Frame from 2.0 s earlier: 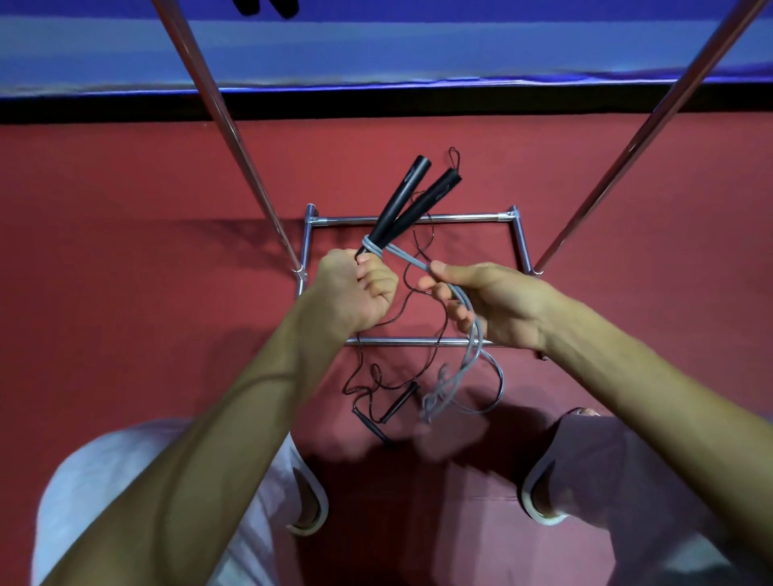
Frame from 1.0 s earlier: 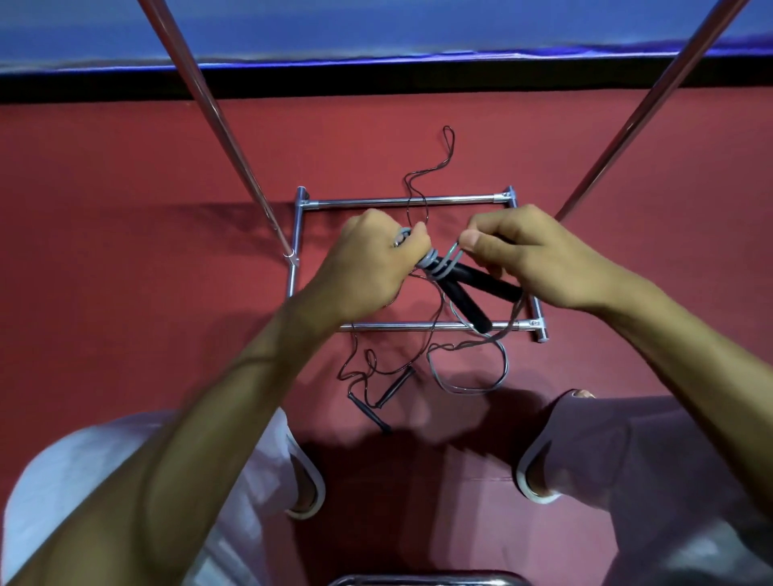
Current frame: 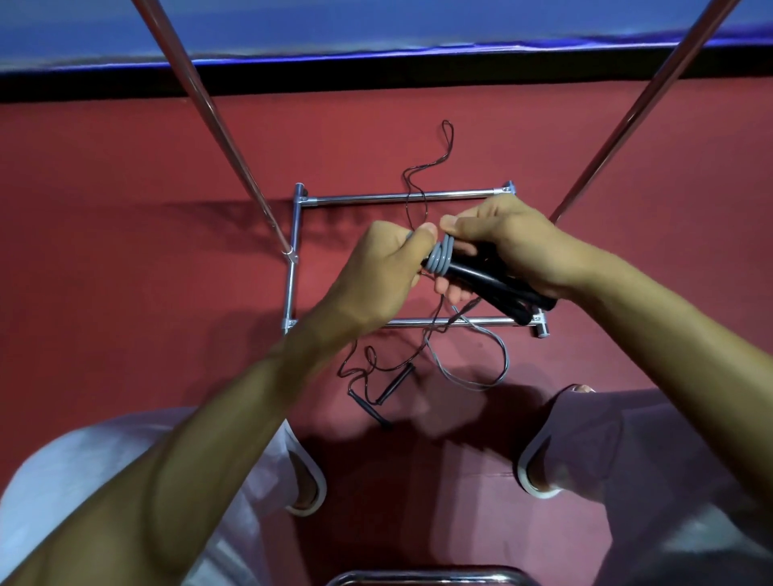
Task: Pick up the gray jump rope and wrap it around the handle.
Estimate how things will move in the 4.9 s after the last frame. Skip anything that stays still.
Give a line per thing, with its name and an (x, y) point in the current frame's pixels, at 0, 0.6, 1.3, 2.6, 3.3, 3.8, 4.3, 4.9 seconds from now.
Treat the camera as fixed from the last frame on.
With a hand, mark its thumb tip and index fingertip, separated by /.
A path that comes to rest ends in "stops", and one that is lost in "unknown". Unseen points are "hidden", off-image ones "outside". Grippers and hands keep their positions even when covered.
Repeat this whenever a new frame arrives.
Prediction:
gray jump rope with black handles: (444, 259) (439, 230) (353, 211) (413, 249) (426, 290) (434, 274) (440, 268) (435, 257)
left hand: (432, 222)/(412, 282) (419, 206)/(406, 247) (346, 244)/(330, 228) (385, 203)/(377, 246) (416, 260)/(388, 276) (416, 235)/(387, 275) (432, 222)/(409, 272) (419, 225)/(398, 263)
right hand: (438, 220)/(469, 258) (432, 227)/(453, 238) (442, 235)/(453, 241) (451, 247)/(478, 256) (458, 256)/(484, 281) (435, 254)/(456, 276) (439, 222)/(443, 266) (445, 232)/(480, 264)

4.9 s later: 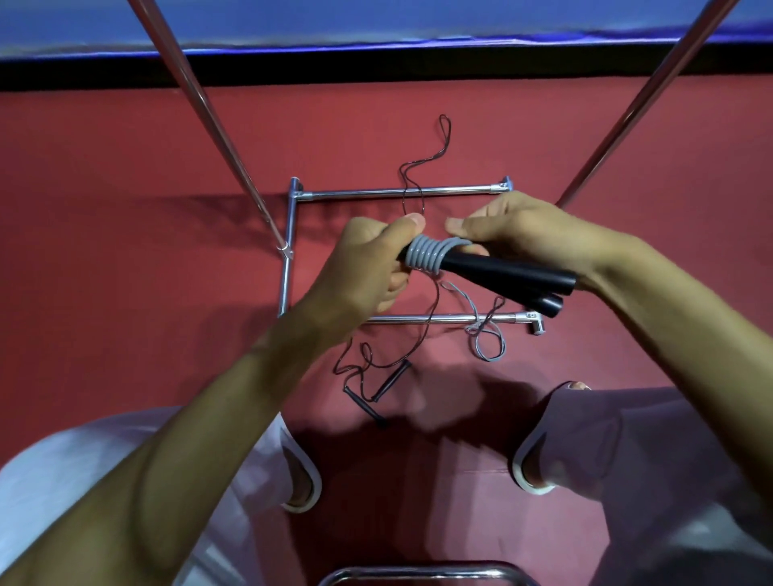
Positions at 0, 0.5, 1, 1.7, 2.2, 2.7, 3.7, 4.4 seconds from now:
gray jump rope with black handles: (432, 255) (378, 234) (349, 214) (348, 213) (402, 257) (400, 294) (442, 256) (433, 303)
left hand: (416, 221)/(394, 261) (369, 246)/(352, 255) (342, 242)/(327, 234) (336, 242)/(327, 234) (376, 199)/(360, 230) (390, 251)/(359, 267) (419, 209)/(394, 268) (479, 328)/(416, 315)
right hand: (442, 229)/(478, 262) (421, 240)/(438, 255) (447, 231)/(423, 254) (443, 235)/(448, 259) (448, 255)/(470, 265) (451, 290)/(476, 308) (464, 212)/(500, 245) (430, 265)/(467, 292)

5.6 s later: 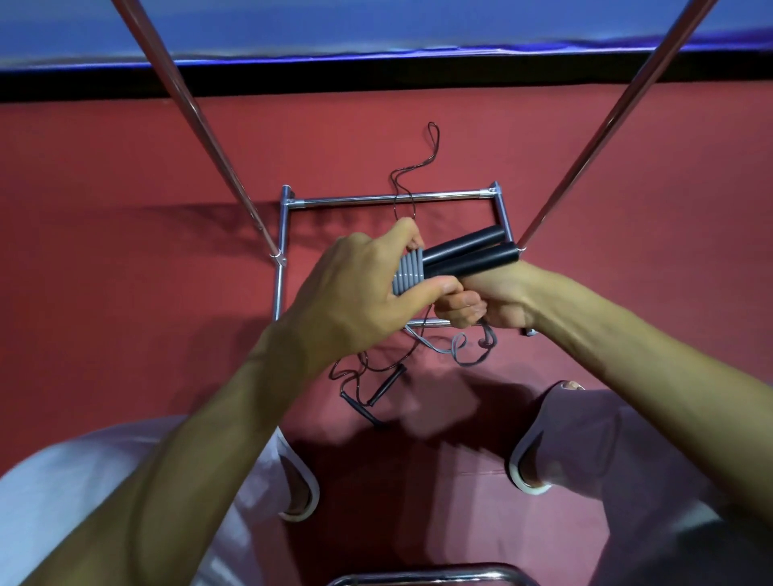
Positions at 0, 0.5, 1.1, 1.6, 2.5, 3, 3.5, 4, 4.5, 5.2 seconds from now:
gray jump rope with black handles: (411, 269) (359, 218) (350, 218) (364, 225) (429, 288) (445, 311) (432, 303) (415, 277) (410, 267) (406, 261)
left hand: (454, 278)/(410, 260) (395, 200)/(358, 229) (379, 193)/(355, 233) (395, 205)/(364, 242) (463, 294)/(416, 281) (489, 322)/(429, 320) (469, 310)/(425, 295) (460, 292)/(420, 223) (452, 277)/(417, 247) (439, 264)/(407, 248)
right hand: (435, 288)/(442, 290) (425, 267)/(444, 259) (439, 245)/(446, 245) (465, 229)/(463, 250) (453, 252)/(456, 275) (459, 281)/(464, 282) (424, 272)/(434, 299) (428, 272)/(429, 274) (435, 242)/(435, 270) (467, 191)/(482, 253)

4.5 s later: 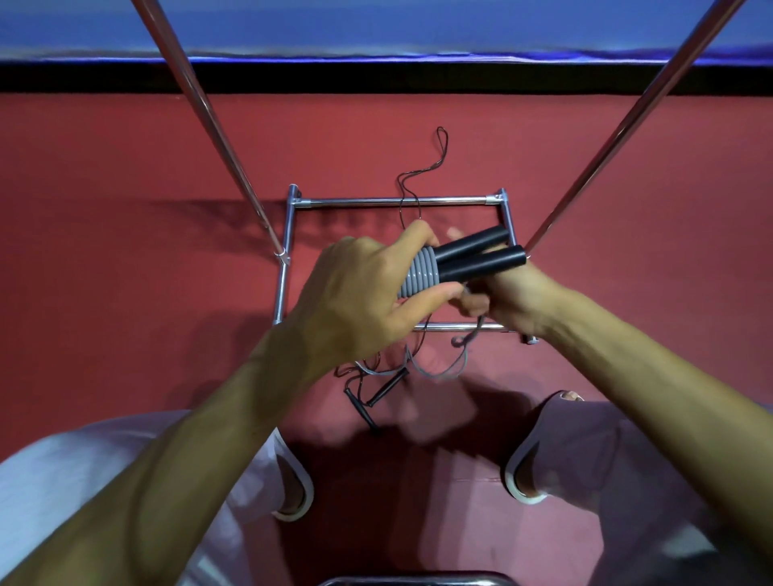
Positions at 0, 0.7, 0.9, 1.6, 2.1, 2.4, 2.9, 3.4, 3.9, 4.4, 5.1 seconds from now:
gray jump rope with black handles: (418, 271) (413, 264) (417, 266) (379, 234) (379, 241) (382, 237) (393, 237) (393, 249) (409, 277) (423, 303) (432, 305)
left hand: (459, 283)/(426, 251) (447, 269)/(415, 251) (447, 266)/(411, 256) (388, 201)/(385, 243) (388, 205)/(375, 249) (403, 213)/(392, 265) (421, 213)/(389, 267) (437, 261)/(401, 236) (434, 295)/(402, 273) (469, 327)/(401, 313) (474, 319)/(416, 321)
right hand: (443, 246)/(442, 274) (479, 196)/(490, 260) (478, 198)/(488, 262) (436, 248)/(441, 274) (445, 237)/(448, 284) (446, 248)/(459, 275) (424, 248)/(428, 279) (419, 289)/(441, 321) (429, 298)/(454, 318) (462, 308)/(467, 303) (446, 277)/(476, 300)

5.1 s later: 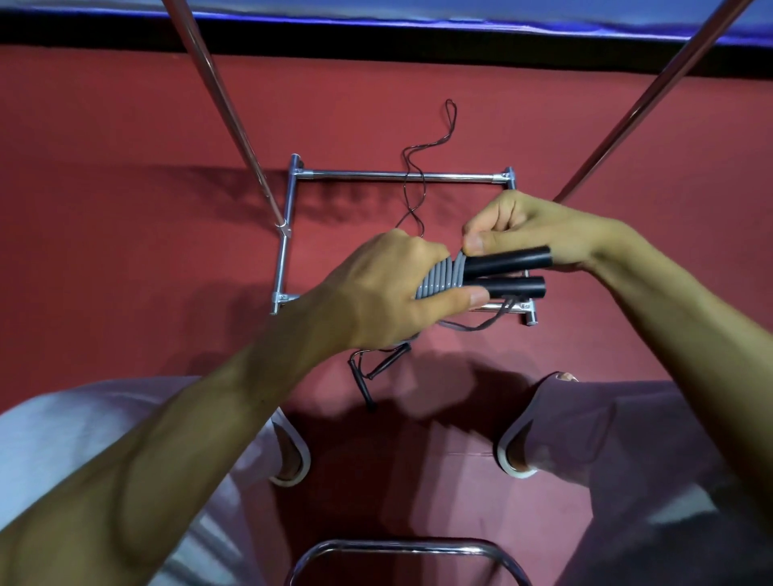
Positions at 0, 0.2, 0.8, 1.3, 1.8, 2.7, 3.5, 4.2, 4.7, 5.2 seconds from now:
gray jump rope with black handles: (440, 277) (430, 247) (420, 247) (402, 219) (393, 215) (418, 249) (434, 283) (418, 249) (406, 233) (396, 223)
left hand: (483, 291)/(422, 292) (473, 254)/(421, 266) (457, 246)/(425, 239) (411, 180)/(400, 227) (402, 169)/(392, 222) (471, 271)/(409, 250) (481, 297)/(412, 307) (458, 260)/(423, 203) (450, 225)/(434, 229) (413, 185)/(389, 232)
right hand: (456, 248)/(484, 274) (439, 213)/(479, 260) (453, 259)/(459, 270) (461, 222)/(465, 225) (448, 235)/(468, 246) (484, 229)/(483, 249) (475, 259)/(481, 254) (433, 249)/(453, 258) (449, 229)/(464, 275) (463, 232)/(462, 250)

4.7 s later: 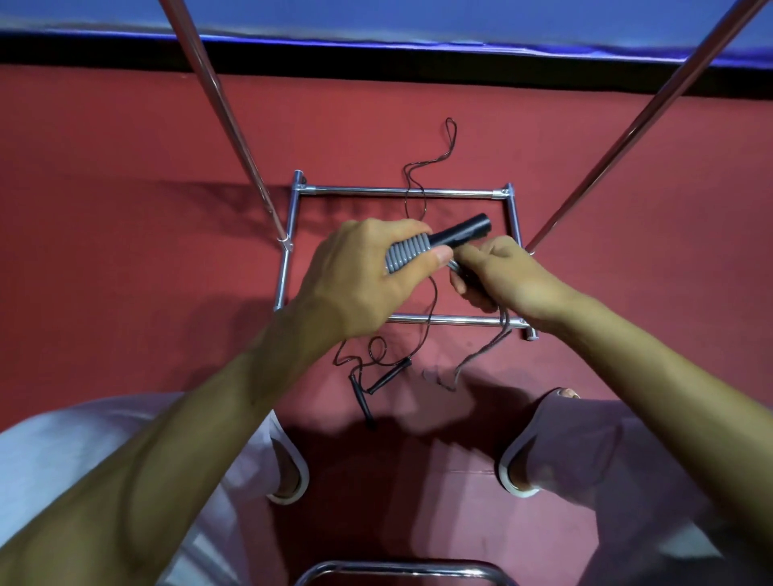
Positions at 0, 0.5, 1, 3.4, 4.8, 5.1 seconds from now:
gray jump rope with black handles: (407, 251) (397, 241) (390, 238) (415, 269) (379, 223) (380, 224)
left hand: (449, 245)/(434, 248) (414, 206)/(390, 250) (407, 200)/(387, 245) (449, 291)/(393, 293) (402, 212)/(388, 232) (401, 216)/(389, 235)
right hand: (449, 247)/(464, 293) (463, 251)/(462, 268) (466, 241)/(472, 260) (440, 278)/(441, 284) (459, 255)/(470, 254) (455, 244)/(469, 275)

